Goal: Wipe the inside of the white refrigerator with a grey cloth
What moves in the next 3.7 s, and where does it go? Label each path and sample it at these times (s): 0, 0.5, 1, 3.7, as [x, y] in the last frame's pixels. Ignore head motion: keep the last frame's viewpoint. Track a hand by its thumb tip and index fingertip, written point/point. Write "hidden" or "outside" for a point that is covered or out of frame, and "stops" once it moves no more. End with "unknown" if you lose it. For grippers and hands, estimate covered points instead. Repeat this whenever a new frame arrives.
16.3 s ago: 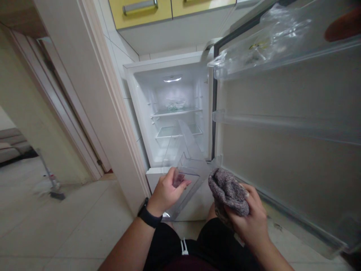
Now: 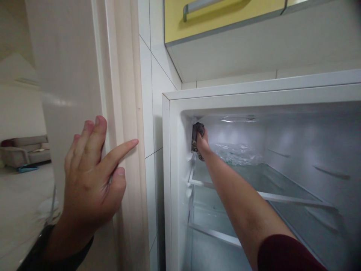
grey cloth: [197, 139] [197, 147] [196, 157] hidden
right hand: [198, 133]/[202, 127] [197, 142]/[201, 137] [197, 157]/[199, 149] unknown

